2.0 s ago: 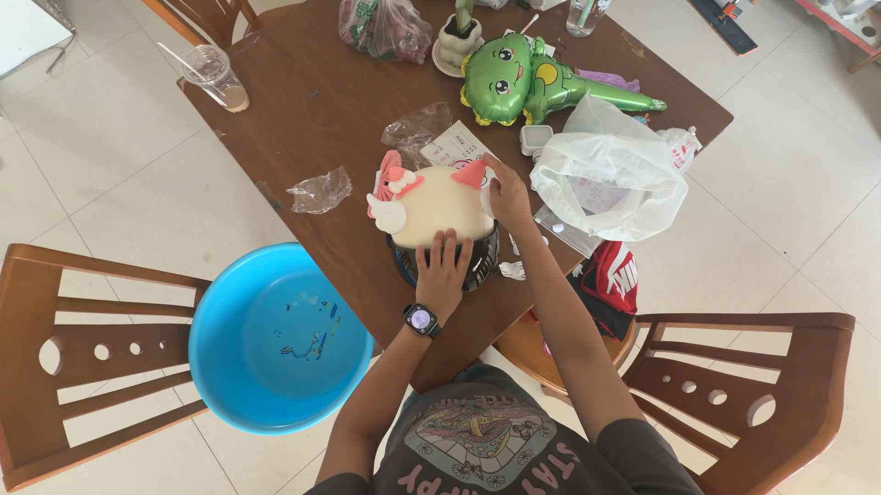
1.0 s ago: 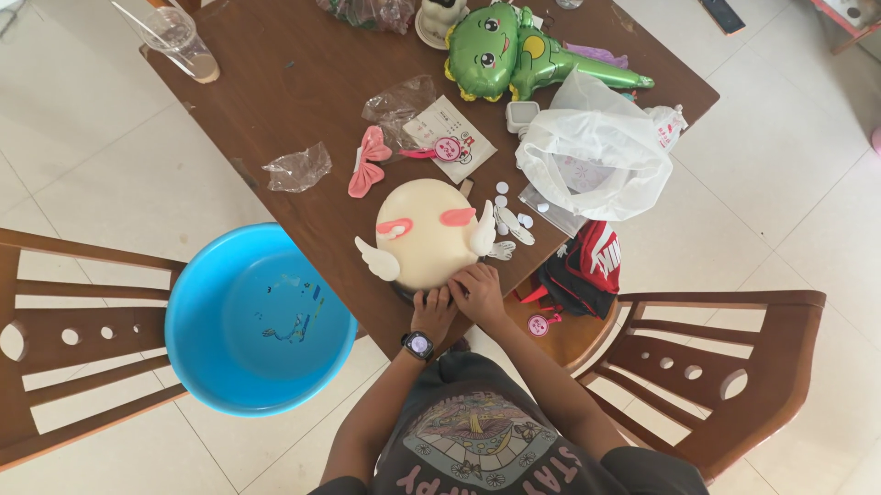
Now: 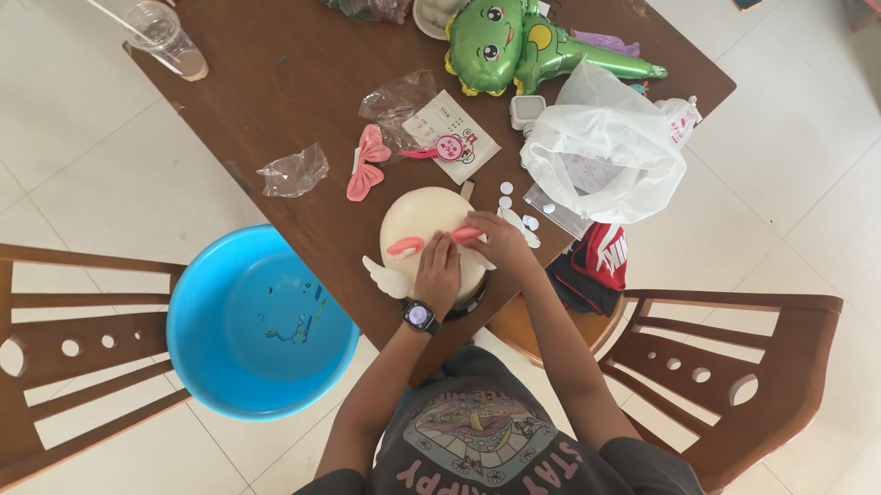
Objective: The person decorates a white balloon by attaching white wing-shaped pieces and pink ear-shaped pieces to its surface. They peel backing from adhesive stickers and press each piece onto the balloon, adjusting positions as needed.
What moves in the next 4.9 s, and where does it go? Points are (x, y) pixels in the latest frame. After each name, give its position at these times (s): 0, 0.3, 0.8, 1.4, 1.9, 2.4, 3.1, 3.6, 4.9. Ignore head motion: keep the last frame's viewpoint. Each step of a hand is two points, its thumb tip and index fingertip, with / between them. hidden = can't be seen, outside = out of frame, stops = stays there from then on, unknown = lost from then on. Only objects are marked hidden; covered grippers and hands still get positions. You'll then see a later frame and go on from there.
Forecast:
left hand: (455, 255)/(451, 240) (454, 257)/(452, 239) (459, 256)/(456, 249) (459, 256)/(458, 248) (459, 258)/(460, 247) (461, 259)/(460, 245) (460, 258)/(461, 245) (461, 258)/(458, 242) (410, 281)/(387, 252)
right hand: (466, 244)/(467, 221) (467, 239)/(466, 222) (465, 241)/(464, 223) (471, 236)/(470, 218) (467, 243)/(467, 225) (466, 241)/(466, 224) (465, 242)/(464, 225) (464, 243)/(461, 230) (396, 263)/(393, 252)

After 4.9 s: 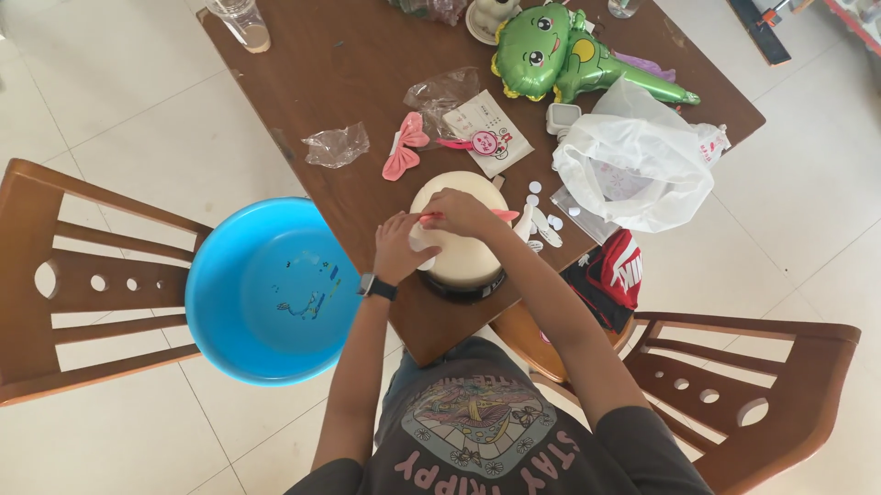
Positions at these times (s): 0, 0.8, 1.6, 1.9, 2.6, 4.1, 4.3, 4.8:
cream helmet with pink ears and white wings: (460, 234) (458, 231) (459, 230) (460, 230) (458, 229) (462, 199) stops
left hand: (436, 250)/(419, 218) (436, 241)/(418, 218) (437, 241)/(420, 219) (438, 239)/(420, 219) (428, 288)/(458, 291) (433, 245)/(461, 245) (430, 236)/(458, 238) (427, 241)/(453, 232)
right hand: (428, 228)/(425, 218) (425, 222)/(425, 217) (422, 223)/(421, 218) (423, 224)/(422, 217) (449, 297)/(459, 285) (445, 224)/(456, 200) (442, 216)/(452, 192) (440, 219)/(455, 192)

